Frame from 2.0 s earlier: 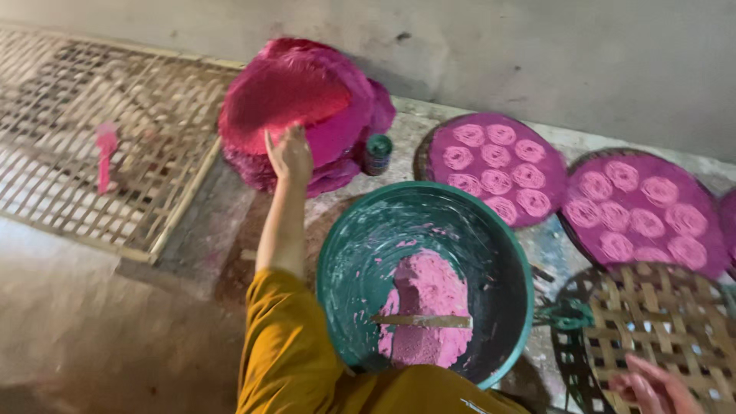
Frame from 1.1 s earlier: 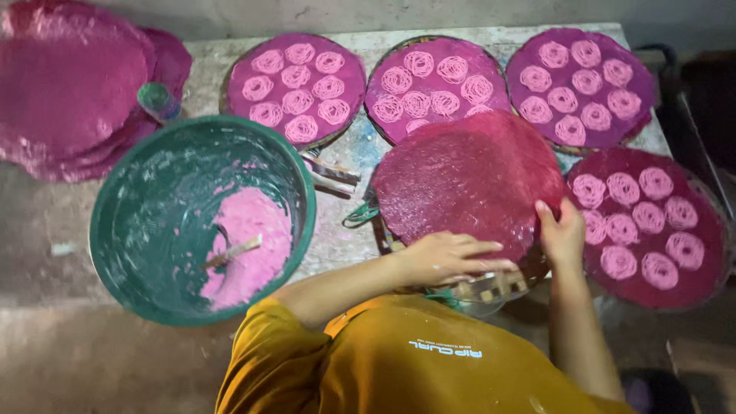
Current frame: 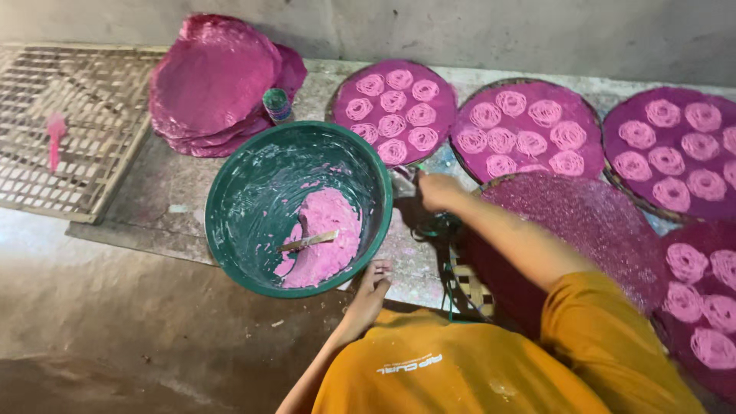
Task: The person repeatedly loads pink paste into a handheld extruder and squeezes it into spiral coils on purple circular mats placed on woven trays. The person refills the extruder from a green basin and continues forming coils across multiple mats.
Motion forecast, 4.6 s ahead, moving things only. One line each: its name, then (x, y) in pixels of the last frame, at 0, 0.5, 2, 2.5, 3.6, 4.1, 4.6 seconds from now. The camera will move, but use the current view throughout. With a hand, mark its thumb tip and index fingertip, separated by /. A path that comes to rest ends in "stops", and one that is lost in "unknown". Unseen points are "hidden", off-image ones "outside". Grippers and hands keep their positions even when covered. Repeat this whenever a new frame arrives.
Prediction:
handheld wooden paste extruder: (405, 182) (512, 187) (532, 223) (551, 213) (686, 297) (638, 290) (463, 238)
dark magenta round mesh mat: (563, 241) (563, 241) (563, 241) (568, 256) (563, 258) (559, 256) (545, 242)
left hand: (395, 274)/(396, 256) (437, 178)/(456, 167) (464, 170)/(500, 179) (480, 250)/(488, 221) (513, 254)/(514, 249) (488, 249)/(492, 244) (454, 165)/(470, 146)
right hand: (413, 193)/(413, 174) (543, 214)/(527, 234) (568, 242)/(573, 270) (584, 237)/(569, 256) (703, 359)/(627, 336) (634, 321)/(591, 333) (477, 283)/(481, 312)

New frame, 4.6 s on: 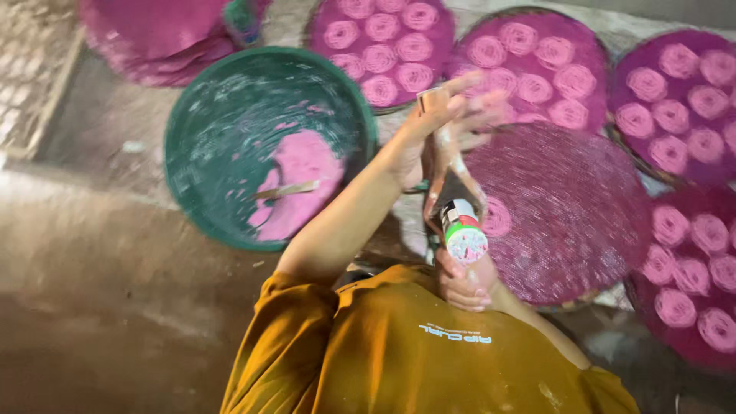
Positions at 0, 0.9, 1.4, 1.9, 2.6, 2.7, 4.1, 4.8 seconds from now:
handheld wooden paste extruder: (454, 195) (319, 130) (291, 99) (251, 143) (265, 173) (270, 166) (201, 172) (190, 182)
flat wooden spatula: (285, 190) (285, 190) (285, 190) (285, 190) (285, 190) (285, 190) (285, 190) (306, 169)
left hand: (454, 110)/(473, 87) (263, 42)/(282, 43) (204, 46)/(222, 65) (281, 184)/(255, 121) (224, 189)/(243, 174) (228, 189)/(248, 180) (214, 168)/(174, 156) (197, 181)/(163, 167)
right hand: (463, 242)/(465, 273) (378, 140)/(355, 178) (326, 108)/(345, 118) (292, 158)/(299, 125) (377, 170)/(381, 149) (379, 142)/(378, 125) (343, 147)/(337, 134) (336, 170)/(337, 176)

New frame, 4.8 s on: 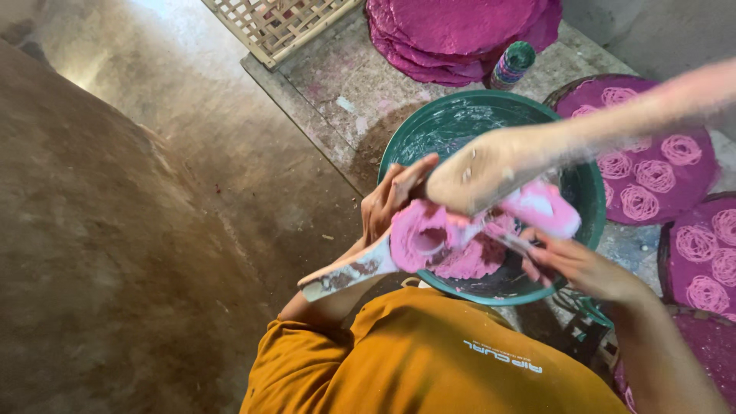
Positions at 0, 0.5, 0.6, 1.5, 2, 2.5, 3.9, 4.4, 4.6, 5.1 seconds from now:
handheld wooden paste extruder: (449, 213) (483, 136) (481, 127) (428, 156) (433, 160) (496, 210) (456, 174) (484, 197) (478, 200) (477, 198)
flat wooden spatula: (506, 239) (532, 195) (521, 202) (506, 223) (481, 271) (551, 219) (556, 201) (511, 218) (519, 222) (504, 216)
left hand: (449, 212)/(442, 189) (487, 148)/(473, 105) (484, 142)/(471, 102) (437, 167)/(428, 144) (438, 167)/(431, 151) (480, 226)/(488, 189) (467, 198)/(469, 181) (481, 233)/(495, 198) (487, 227)/(489, 205) (480, 224)/(491, 195)
right hand: (528, 255)/(519, 258) (525, 217)/(530, 187) (512, 220)/(516, 191) (534, 249)/(510, 226) (497, 307)/(478, 275) (554, 239)/(553, 231) (616, 239)/(595, 225) (546, 233)/(539, 222) (559, 244)/(542, 229) (513, 223)/(511, 208)

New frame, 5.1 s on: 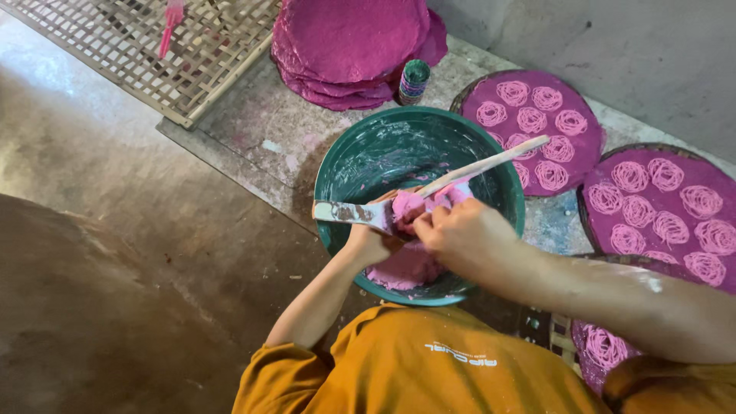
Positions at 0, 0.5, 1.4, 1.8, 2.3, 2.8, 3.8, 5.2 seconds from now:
handheld wooden paste extruder: (405, 207) (385, 201) (352, 178) (353, 152) (338, 142) (656, 341) outside (696, 360)
dark magenta round mesh mat: (633, 334) (633, 334) (633, 334) (633, 334) (633, 334) (633, 334) (683, 368) (677, 360)
round woven bamboo tray: (615, 339) (615, 339) (615, 339) (615, 339) (615, 339) (645, 356) (676, 373) (656, 368)
flat wooden spatula: (416, 221) (407, 211) (430, 185) (390, 222) (403, 230) (431, 262) stops
left hand: (413, 230)/(416, 201) (406, 217)/(399, 177) (368, 186)/(353, 157) (363, 171)/(354, 145) (355, 157)/(327, 124) (570, 354)/(586, 328) (630, 278)/(615, 236) (629, 257)/(665, 252)
right hand: (434, 223)/(429, 210) (448, 215)/(435, 204) (474, 210)/(449, 190) (433, 241)/(422, 211) (431, 255)/(421, 233) outside outside outside

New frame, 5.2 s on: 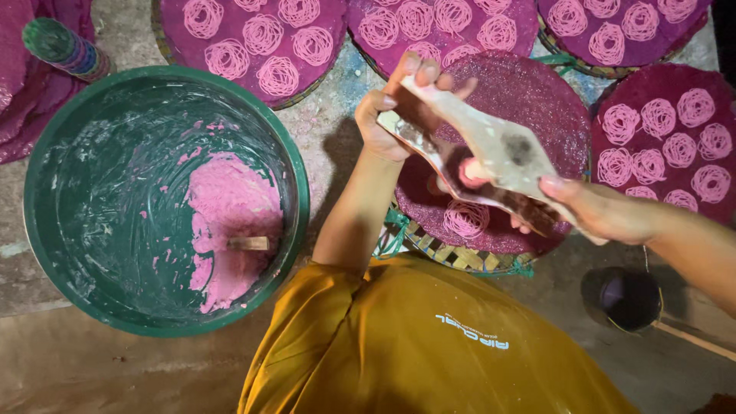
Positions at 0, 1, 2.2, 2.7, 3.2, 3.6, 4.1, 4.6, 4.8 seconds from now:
handheld wooden paste extruder: (495, 155) (483, 137) (484, 92) (470, 79) (481, 73) (495, 54) (523, 69) (523, 50) (509, 49)
left hand: (385, 104)/(408, 75) (377, 67)/(406, 57) (379, 13)/(401, 19) outside/(391, 6) outside/(434, 1) (419, 72)/(422, 50) outside outside outside
right hand: (546, 181)/(512, 214) (530, 164)/(514, 200) (528, 118)/(510, 161) (513, 107)/(508, 148) (519, 94)/(510, 128) (525, 82)/(513, 117) (559, 88)/(539, 137) (551, 71)/(549, 113) (543, 69)/(537, 112)

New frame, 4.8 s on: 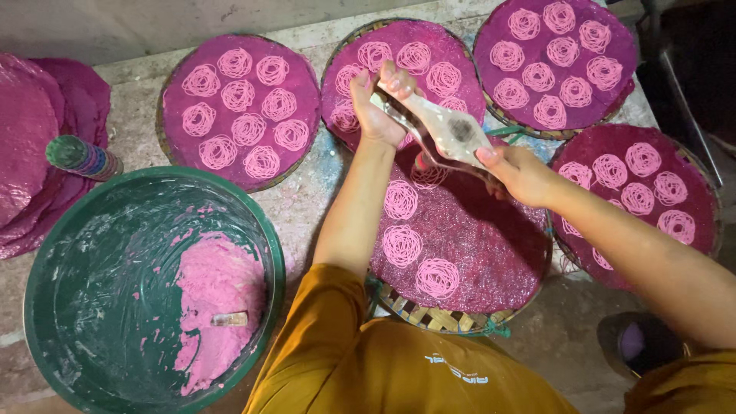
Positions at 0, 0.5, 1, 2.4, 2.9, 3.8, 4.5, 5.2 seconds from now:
handheld wooden paste extruder: (451, 133) (471, 127) (501, 119) (474, 174) (489, 159) outside (112, 341) (87, 334)
round woven bamboo tray: (457, 237) (457, 237) (454, 235) (443, 232) stops
flat wooden spatula: (228, 320) (228, 320) (228, 320) (228, 320) (228, 320) (228, 320) (228, 320) (221, 299)
left hand: (367, 65)/(386, 77) (402, 75)/(438, 90) (433, 132)/(424, 118) (387, 119)/(411, 132) (429, 162)/(431, 156) outside (144, 368)/(152, 351) (101, 342)/(73, 334)
right hand: (483, 147)/(489, 181) (501, 137)/(502, 168) (525, 139)/(516, 166) (511, 194)/(513, 208) (518, 186)/(522, 206) outside/(384, 360) (117, 266)/(77, 264) (253, 270)/(252, 257)

